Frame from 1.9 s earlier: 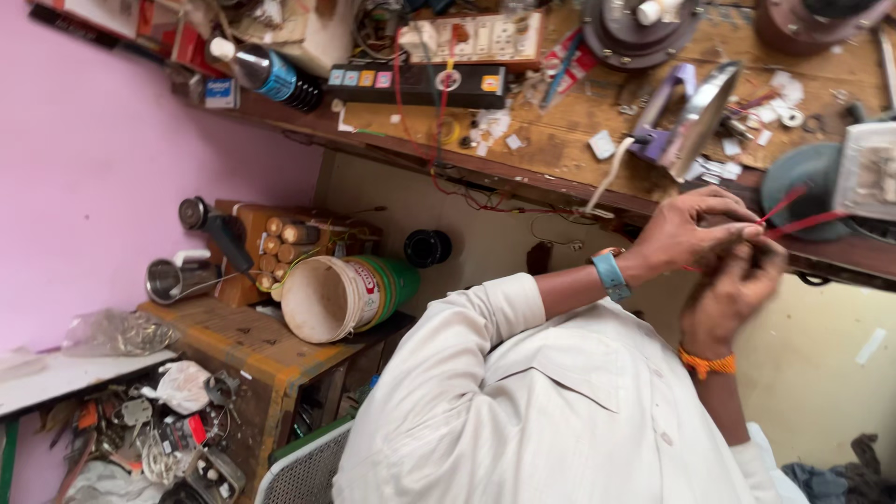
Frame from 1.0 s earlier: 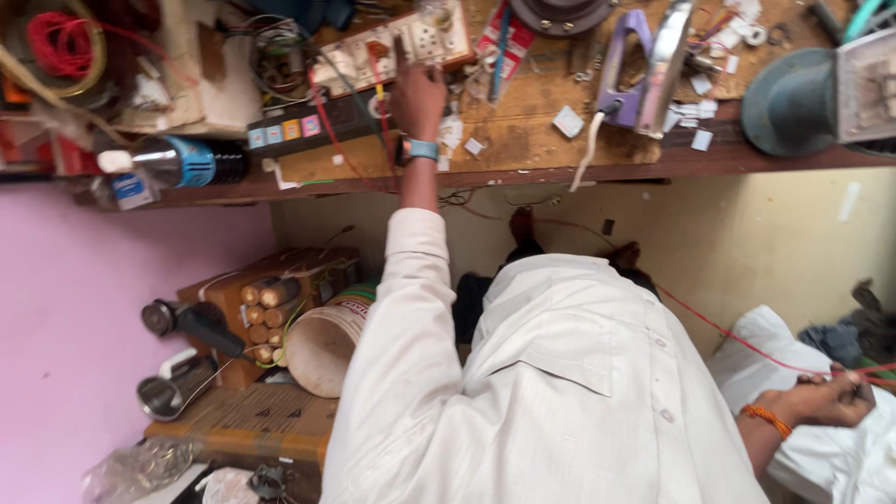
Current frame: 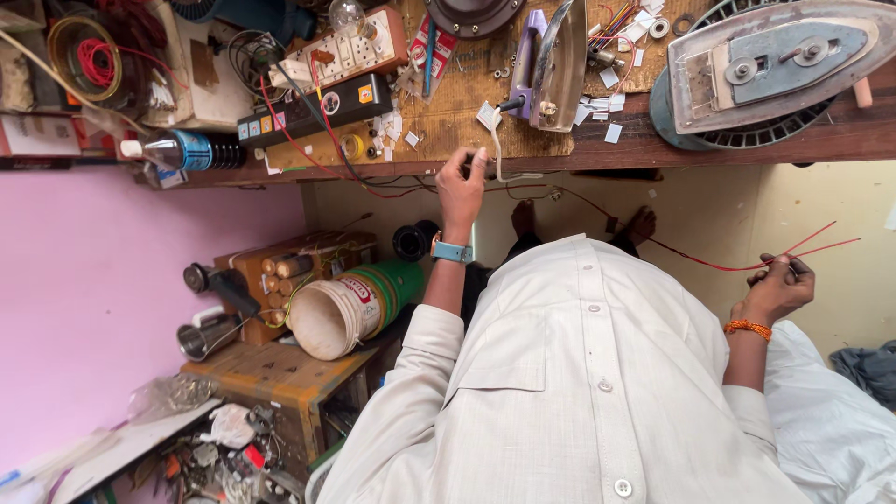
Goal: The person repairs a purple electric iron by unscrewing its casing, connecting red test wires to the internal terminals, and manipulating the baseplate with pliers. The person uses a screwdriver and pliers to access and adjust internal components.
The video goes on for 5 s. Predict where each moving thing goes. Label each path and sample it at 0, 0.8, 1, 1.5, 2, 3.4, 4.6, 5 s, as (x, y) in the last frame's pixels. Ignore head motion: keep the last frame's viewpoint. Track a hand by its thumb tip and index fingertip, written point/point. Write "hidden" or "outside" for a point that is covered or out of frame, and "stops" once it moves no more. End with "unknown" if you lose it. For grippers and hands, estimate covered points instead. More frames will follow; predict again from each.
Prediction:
purple electric iron: (549, 70) (549, 70) (549, 70) (557, 63) (435, 74) (474, 154) (525, 144) (517, 135)
red test wires: (714, 266) (726, 259) (726, 241) (426, 189) stops
small cream iron cover piece: hidden hidden hidden hidden (471, 95) hidden (536, 124) (539, 119)
left hand: (483, 149)/(484, 161) (497, 163)/(498, 173) (520, 140)/(511, 129) (547, 113)/(551, 65) (428, 110)/(442, 105) (444, 159)/(412, 130) (524, 146)/(489, 101) (519, 138)/(514, 97)
right hand: (787, 248)/(790, 248) (833, 243)/(833, 244) (880, 255)/outside (747, 246)/(744, 238) (743, 207)/(737, 201) (592, 193)/(591, 177) outside outside

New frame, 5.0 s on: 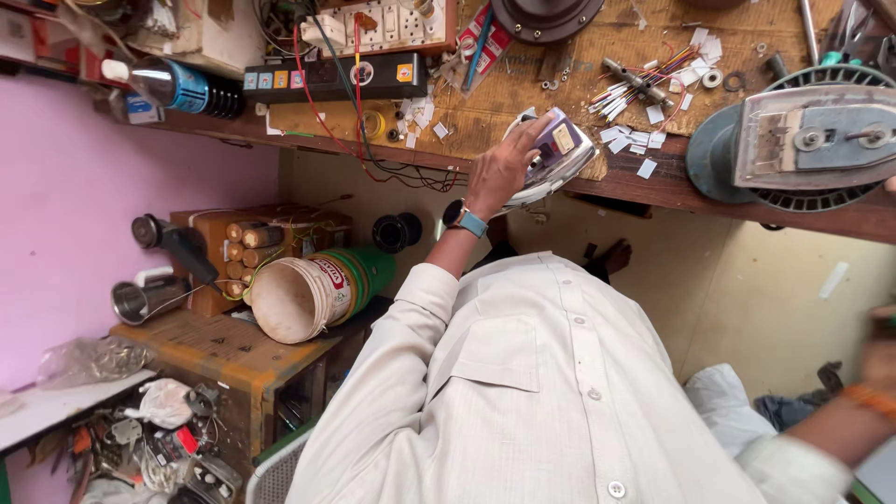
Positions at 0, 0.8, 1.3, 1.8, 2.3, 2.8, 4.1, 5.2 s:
purple electric iron: (552, 154) (539, 131) (575, 155) (555, 146) (556, 152) (548, 154) (545, 147) (543, 145)
green-handled screwdriver: (882, 322) (721, 259) (612, 185) (590, 178) (589, 185) (583, 179) (588, 164) (563, 159)
small cream iron cover piece: (563, 139) (554, 124) (585, 161) (563, 147) (564, 155) (557, 155) (556, 147) (555, 144)
left hand: (535, 152)/(545, 111) (544, 146)/(524, 109) (563, 171)/(577, 124) (557, 153)/(543, 116) (557, 163)/(548, 124) (553, 161)/(545, 121) (546, 148)/(540, 115) (547, 149)/(535, 113)
right hand: (884, 307)/outside (716, 272)/(724, 241) (611, 189)/(615, 179) (588, 177)/(589, 169) (582, 185)/(587, 177) (578, 176)/(583, 168) (584, 159)/(596, 164) (577, 156)/(578, 158)

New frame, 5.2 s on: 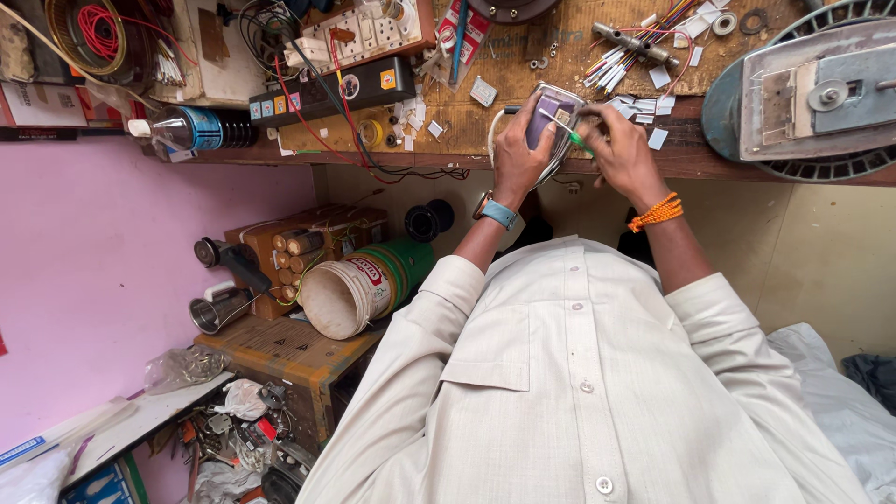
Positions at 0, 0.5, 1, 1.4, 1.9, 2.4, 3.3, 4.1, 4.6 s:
green-handled screwdriver: (570, 133) (584, 125) (579, 133) (621, 127) (717, 162) (674, 154) (591, 38) (586, 153) (584, 153)
small cream iron cover piece: (561, 118) (563, 117) (565, 120) (566, 122) (571, 124) (576, 120) (576, 121) (546, 126) (543, 124)
right hand: (582, 130)/(588, 128) (559, 117)/(569, 106) (570, 127)/(578, 117) (601, 117)/(598, 112) (700, 152)/(694, 149) (663, 148)/(673, 140) (570, 33)/(588, 28) (578, 152)/(582, 145) (574, 152)/(580, 145)

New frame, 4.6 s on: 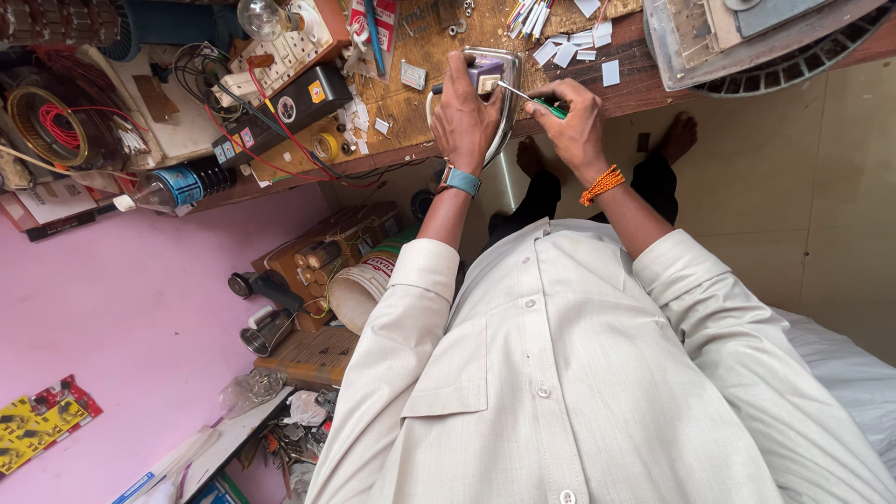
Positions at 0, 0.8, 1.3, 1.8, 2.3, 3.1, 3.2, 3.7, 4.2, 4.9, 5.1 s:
green-handled screwdriver: (539, 104) (536, 92) (535, 87) (543, 85) (545, 89) (535, 96) (535, 95) (531, 95) (536, 91) stops
left hand: (499, 85)/(460, 55) (502, 80)/(472, 51) (502, 86)/(476, 49) (509, 80)/(482, 46) (509, 84)/(484, 50) stops
right hand: (528, 106)/(534, 96) (527, 91)/(552, 100) (522, 91)/(552, 74) (538, 86)/(551, 74) (546, 73)/(566, 93) (543, 88)/(542, 96) (542, 88)/(540, 97) (538, 85)/(537, 96) (527, 90)/(552, 85) (528, 94)/(551, 76) (539, 82)/(550, 102)

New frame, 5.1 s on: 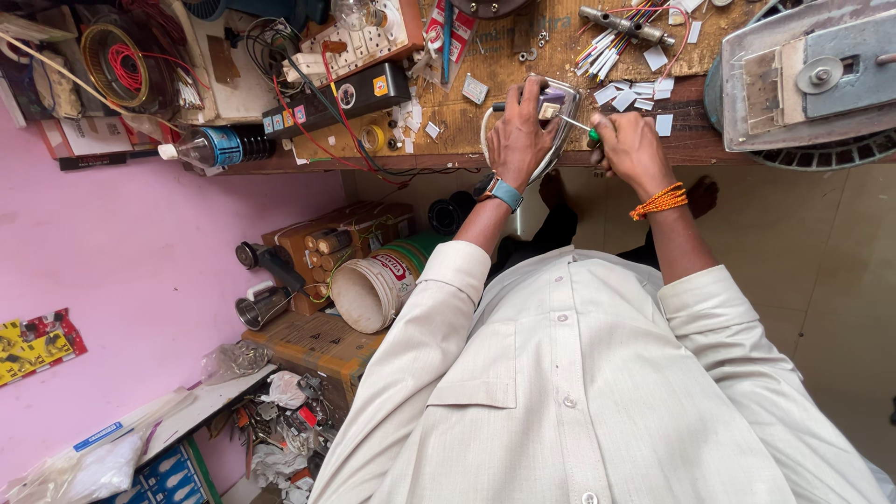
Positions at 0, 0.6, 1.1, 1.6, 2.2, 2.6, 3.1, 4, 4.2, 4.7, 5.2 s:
purple electric iron: (552, 113) (550, 112) (547, 111) (551, 113) (551, 115) (558, 114) (558, 110) (564, 112) stops
green-handled screwdriver: (588, 132) (583, 122) (570, 124) (584, 121) (598, 107) (593, 63) (596, 118) (606, 90) (598, 83) (585, 47) (593, 118)
small cream iron cover piece: (550, 111) (552, 112) (550, 114) (551, 113) (552, 112) (558, 110) (563, 109) (567, 110) stops
left hand: (559, 117)/(539, 83) (558, 124)/(546, 81) (555, 124)/(544, 81) (559, 121)/(545, 77) (558, 123)/(547, 80) (557, 122)/(555, 52) (565, 117)/(545, 51) (570, 117)/(549, 53) stops
right hand: (590, 122)/(596, 143) (566, 116)/(567, 104) (559, 116)/(566, 111) (559, 115)/(564, 103) (565, 89)/(578, 88) (561, 47)/(571, 45) (566, 101)/(573, 92) (593, 88)/(609, 81) (609, 87)/(615, 83) (559, 44)/(554, 24) (567, 112)/(580, 94)

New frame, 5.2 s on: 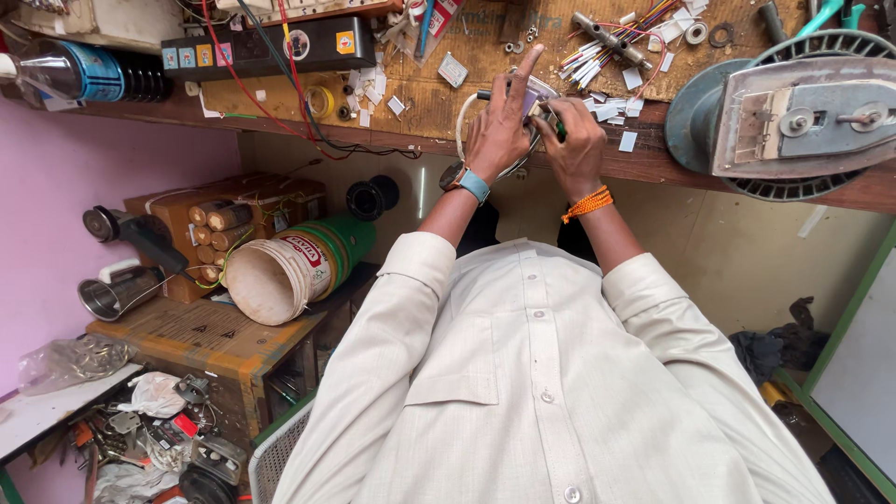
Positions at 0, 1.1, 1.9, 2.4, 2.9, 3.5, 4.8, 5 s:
green-handled screwdriver: (556, 123) (555, 123) (622, 129) (585, 115) (596, 124) (606, 113) (573, 174) (580, 181)
small cream iron cover piece: (536, 115) (536, 110) (556, 126) (554, 119) (562, 125) (565, 95) (567, 115) (570, 120)
left hand: (521, 118)/(533, 47) (526, 110)/(532, 42) (525, 109)/(543, 41) (528, 104)/(541, 34) (525, 106)/(540, 39) (537, 105)/(547, 51) (556, 120)/(556, 111) (560, 120)/(560, 111)
right hand: (532, 113)/(548, 97) (541, 106)/(551, 92) (593, 118)/(596, 112) (560, 108)/(553, 106) (575, 111)/(562, 115) (576, 85)/(575, 73) (576, 99)/(558, 110) (583, 102)/(565, 117)

